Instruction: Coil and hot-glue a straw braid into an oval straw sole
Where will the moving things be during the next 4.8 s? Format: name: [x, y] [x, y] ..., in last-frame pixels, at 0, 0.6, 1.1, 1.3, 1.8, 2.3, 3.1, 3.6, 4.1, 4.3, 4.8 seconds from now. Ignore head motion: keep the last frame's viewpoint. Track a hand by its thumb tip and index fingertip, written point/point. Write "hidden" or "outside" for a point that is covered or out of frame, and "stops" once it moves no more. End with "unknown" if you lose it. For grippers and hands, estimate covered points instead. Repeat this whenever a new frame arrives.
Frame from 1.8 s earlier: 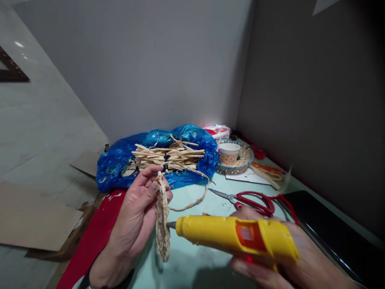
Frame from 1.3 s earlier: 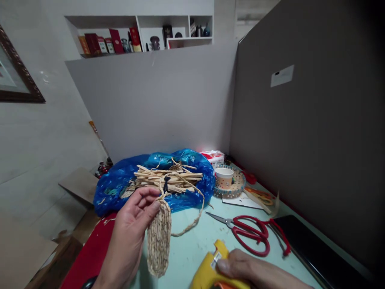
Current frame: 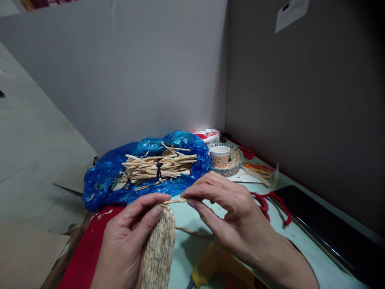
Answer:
oval coiled straw sole with braid tail: [158, 249] [164, 246] [169, 248] [169, 248] [168, 247] [170, 246] [172, 247] [170, 248] [169, 246] stops
left hand: [163, 204]/[161, 197] [159, 205]/[155, 200] [157, 207]/[153, 200] [159, 208]/[154, 202] [159, 208]/[151, 202] [153, 214]/[150, 210] [158, 211]/[153, 209] [155, 211]/[150, 207] [155, 210]/[151, 204] [158, 210]/[153, 205] [158, 208]/[153, 203]
right hand: [191, 201]/[181, 202] [195, 216]/[182, 218] [192, 221]/[182, 228] [189, 223]/[184, 230] [191, 229]/[183, 245] [191, 228]/[184, 246] [193, 233]/[197, 254] [186, 237]/[185, 257] [197, 228]/[198, 255] [194, 230]/[191, 255] [187, 236]/[178, 241]

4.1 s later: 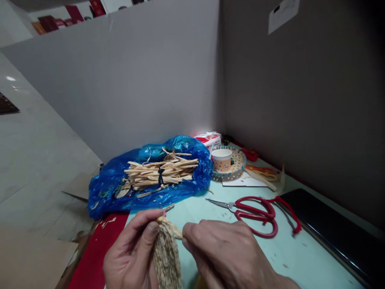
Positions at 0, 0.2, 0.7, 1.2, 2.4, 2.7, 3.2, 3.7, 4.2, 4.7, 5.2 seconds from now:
oval coiled straw sole with braid tail: [167, 258] [167, 260] [166, 257] [164, 258] [183, 248] [184, 251] [185, 253] [182, 254] [183, 228] [183, 232] [184, 243]
left hand: [153, 220]/[150, 213] [156, 220]/[151, 214] [156, 218]/[152, 212] [155, 216]/[151, 210] [176, 217]/[177, 215] [176, 219]/[178, 220] [183, 221]/[183, 229] [178, 222]/[177, 227] [155, 200]/[167, 193] [169, 209]/[173, 221] [178, 214]/[179, 228]
right hand: [195, 239]/[197, 269] [191, 242]/[189, 269] [185, 248]/[177, 252] [186, 250]/[178, 252] [189, 227]/[194, 243] [191, 234]/[194, 249] [191, 233]/[194, 246] [187, 235]/[195, 254] [194, 218]/[193, 232] [196, 224]/[194, 238] [193, 231]/[192, 244]

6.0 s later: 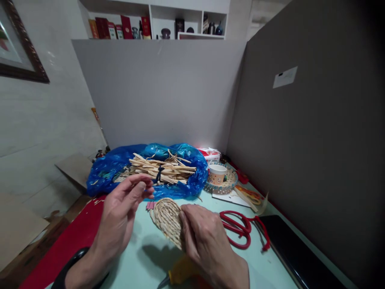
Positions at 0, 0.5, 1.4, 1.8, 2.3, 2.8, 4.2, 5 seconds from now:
oval coiled straw sole with braid tail: [170, 222] [164, 234] [158, 245] [157, 248] [155, 250] [157, 245] [163, 266] [157, 270]
left hand: [147, 181]/[149, 179] [150, 211]/[138, 232] [142, 210]/[137, 235] [134, 206]/[143, 224] [151, 221]/[154, 221] [145, 213]/[146, 220] [158, 231]/[160, 227] [163, 236]/[161, 236]
right hand: [184, 215]/[181, 231] [179, 224]/[174, 239] [172, 234]/[171, 252] [171, 238]/[169, 251] [174, 239]/[168, 252] [177, 235]/[172, 249] [175, 239]/[164, 248] [183, 249]/[169, 255]

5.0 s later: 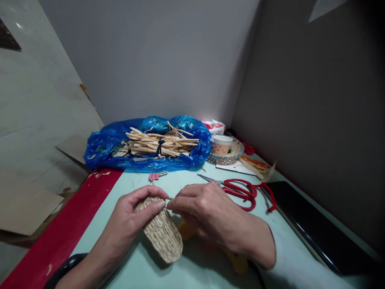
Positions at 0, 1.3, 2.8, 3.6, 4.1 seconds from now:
oval coiled straw sole with braid tail: [161, 230] [151, 222] [159, 217] [176, 256] [186, 260]
left hand: [165, 201]/[164, 201] [156, 189]/[150, 193] [160, 200]/[162, 199] [170, 223]/[179, 204] [175, 229]/[176, 218]
right hand: [187, 212]/[173, 217] [173, 215]/[157, 205] [186, 202]/[174, 208] [186, 191]/[177, 199] [171, 197]/[166, 195]

